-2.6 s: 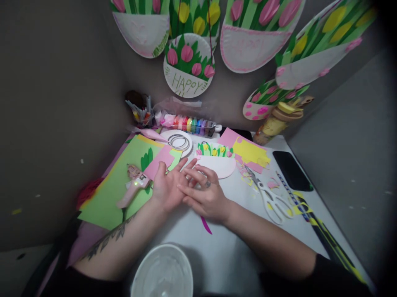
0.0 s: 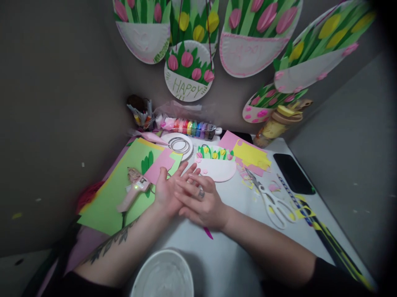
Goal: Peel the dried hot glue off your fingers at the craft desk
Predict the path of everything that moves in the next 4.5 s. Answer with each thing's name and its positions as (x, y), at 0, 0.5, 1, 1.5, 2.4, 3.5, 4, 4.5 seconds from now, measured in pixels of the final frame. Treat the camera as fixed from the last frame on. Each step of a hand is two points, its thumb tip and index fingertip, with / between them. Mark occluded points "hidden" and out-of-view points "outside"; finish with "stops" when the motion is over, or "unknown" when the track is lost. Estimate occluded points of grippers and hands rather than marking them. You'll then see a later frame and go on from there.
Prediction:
tiny pale pink clay ball: hidden (181, 188) (193, 179) (199, 183) stops
small pale pink clay piece: hidden hidden hidden hidden hidden (194, 190) (40, 41) (117, 113)
left hand: (163, 166)/(186, 162) (165, 165)/(189, 161) (167, 159)/(186, 161) (189, 187)/(193, 185) (191, 187)/(196, 184) (191, 187)/(195, 184) (192, 186)/(196, 184) (189, 184)/(194, 178)
right hand: (180, 207)/(176, 193) (188, 190)/(183, 187) (198, 177)/(196, 178) (204, 182)/(202, 183) (205, 180)/(200, 179) (203, 184)/(200, 183) stops

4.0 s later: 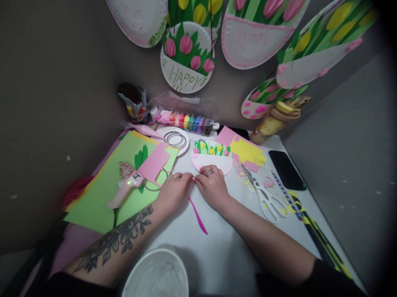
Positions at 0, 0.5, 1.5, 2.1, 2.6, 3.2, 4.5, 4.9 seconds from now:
small pale pink clay piece: (0, 0) (106, 101) (193, 184) (195, 181) (195, 181) (192, 186) (182, 185) hidden
left hand: (188, 182)/(192, 180) (184, 180)/(190, 174) (196, 185)/(195, 184) (193, 183)/(194, 182) (193, 183)/(194, 182) (196, 186)/(194, 186) (189, 185)/(188, 185) unknown
right hand: (196, 178)/(196, 181) (198, 178)/(197, 180) (198, 183)/(196, 184) (198, 182)/(196, 184) (199, 183)/(195, 180) (197, 184)/(197, 186) (207, 176)/(205, 179) (194, 184)/(191, 186)

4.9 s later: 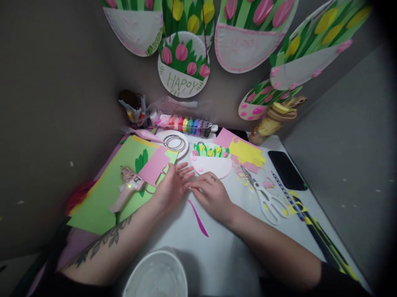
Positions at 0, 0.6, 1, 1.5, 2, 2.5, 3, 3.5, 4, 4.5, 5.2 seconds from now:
right hand: (193, 187)/(190, 188) (179, 199)/(173, 184) (176, 205)/(173, 183) (176, 203)/(174, 182) (176, 203)/(174, 182) (176, 204)/(173, 187) (178, 200)/(174, 187) (183, 191)/(178, 181) (180, 198)/(175, 184) (173, 203)/(172, 178) (172, 202)/(171, 178)

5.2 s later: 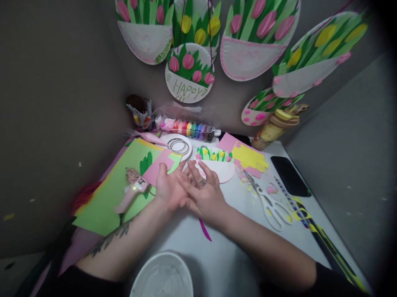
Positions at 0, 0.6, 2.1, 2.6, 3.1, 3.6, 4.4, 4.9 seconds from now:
right hand: (177, 205)/(176, 181) (177, 206)/(176, 184) (179, 203)/(177, 189) (187, 197)/(179, 181) (184, 207)/(177, 188) (181, 205)/(179, 187) (183, 204)/(181, 185) (182, 212)/(179, 191)

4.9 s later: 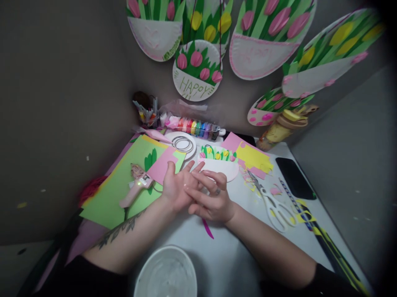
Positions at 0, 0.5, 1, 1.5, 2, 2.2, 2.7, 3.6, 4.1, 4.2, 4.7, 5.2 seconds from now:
right hand: (186, 208)/(184, 187) (186, 206)/(185, 185) (190, 212)/(185, 189) (186, 209)/(185, 183) (195, 207)/(188, 182) (193, 209)/(186, 183) (186, 207)/(185, 182) (187, 208)/(183, 186) (189, 204)/(185, 185) (188, 208)/(183, 188) (191, 201)/(186, 184) (188, 202)/(184, 185)

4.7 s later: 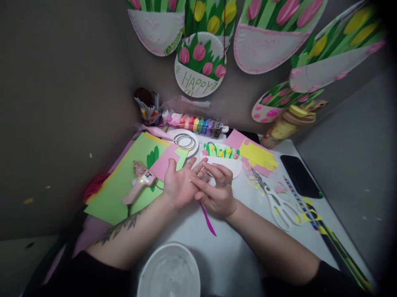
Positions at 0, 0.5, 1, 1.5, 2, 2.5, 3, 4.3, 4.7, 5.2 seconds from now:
right hand: (194, 198)/(188, 181) (191, 200)/(186, 183) (192, 194)/(188, 178) (199, 187)/(192, 179) (194, 196)/(188, 183) (188, 201)/(186, 185) (189, 202)/(188, 183) (188, 206)/(186, 182) (191, 195)/(188, 177) (196, 182)/(193, 182)

